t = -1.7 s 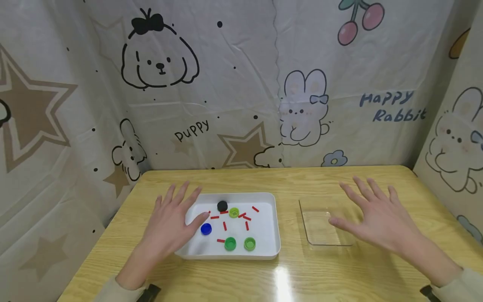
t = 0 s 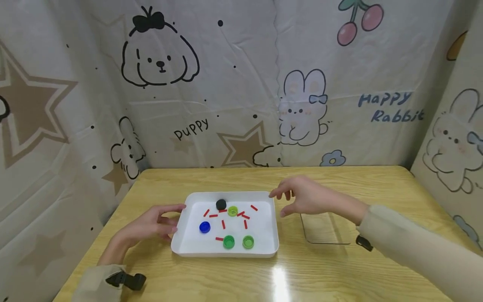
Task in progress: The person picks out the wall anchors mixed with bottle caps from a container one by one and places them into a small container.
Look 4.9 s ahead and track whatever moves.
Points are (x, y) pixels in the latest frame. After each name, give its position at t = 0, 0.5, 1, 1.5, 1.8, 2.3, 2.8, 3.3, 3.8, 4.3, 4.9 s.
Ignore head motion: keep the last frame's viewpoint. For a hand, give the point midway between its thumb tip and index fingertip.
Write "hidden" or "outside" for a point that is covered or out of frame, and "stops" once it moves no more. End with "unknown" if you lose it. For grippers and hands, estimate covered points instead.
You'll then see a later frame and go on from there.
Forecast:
red wall anchor: (254, 207) (254, 207) (254, 207) (254, 207) (254, 207) (255, 207) (256, 207) (256, 207) (257, 205) (271, 196) (308, 195)
right hand: (274, 206) (258, 203) (254, 203) (254, 204) (255, 204) (253, 207) (254, 207) (254, 208) (256, 206) (270, 197) (304, 197)

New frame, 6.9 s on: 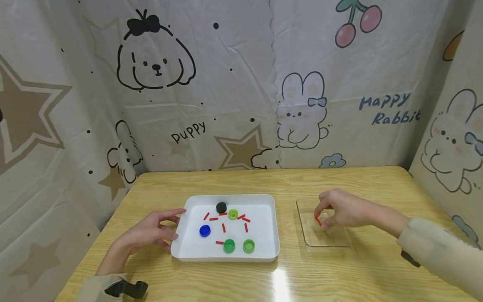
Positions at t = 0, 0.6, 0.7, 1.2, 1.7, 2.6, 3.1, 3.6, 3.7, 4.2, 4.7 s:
red wall anchor: (318, 221) (318, 221) (317, 221) (317, 222) (309, 219) (309, 219) (309, 219) hidden hidden hidden hidden
right hand: (314, 222) (314, 222) (314, 223) (313, 223) (312, 219) (267, 213) (252, 217) (246, 221) (246, 223) (247, 226) (245, 227)

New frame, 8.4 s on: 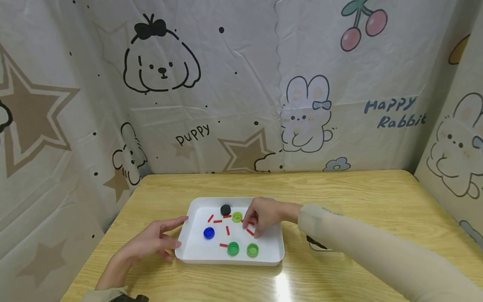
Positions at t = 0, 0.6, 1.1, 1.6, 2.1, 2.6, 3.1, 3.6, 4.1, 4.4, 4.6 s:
red wall anchor: (250, 232) (250, 232) (250, 232) (247, 226) (256, 218) (282, 209) (314, 208) (325, 213) stops
right hand: (250, 231) (249, 230) (249, 231) (247, 227) (256, 218) (282, 209) (312, 210) (322, 213) stops

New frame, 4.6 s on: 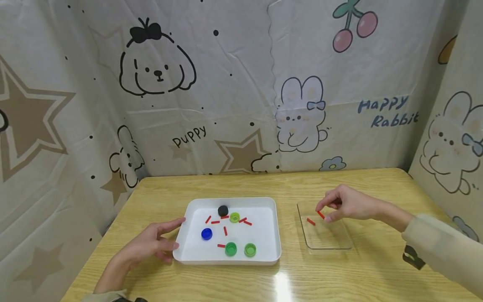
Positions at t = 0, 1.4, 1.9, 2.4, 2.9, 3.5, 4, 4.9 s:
red wall anchor: (321, 215) (314, 239) stops
right hand: (318, 215) (272, 211) (254, 216) (248, 222) stops

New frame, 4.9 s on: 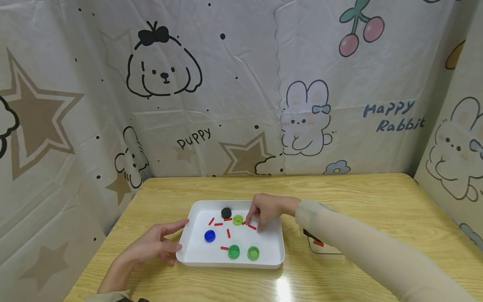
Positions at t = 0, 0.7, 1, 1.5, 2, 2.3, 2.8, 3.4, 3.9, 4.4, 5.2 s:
red wall anchor: (252, 226) (253, 227) (253, 227) (248, 222) (254, 219) (261, 216) (284, 213) (312, 215) (324, 219) (330, 222) (330, 223)
right hand: (252, 226) (252, 226) (252, 226) (247, 221) (254, 218) (260, 216) (282, 214) (309, 216) (320, 218) (327, 220) (327, 221)

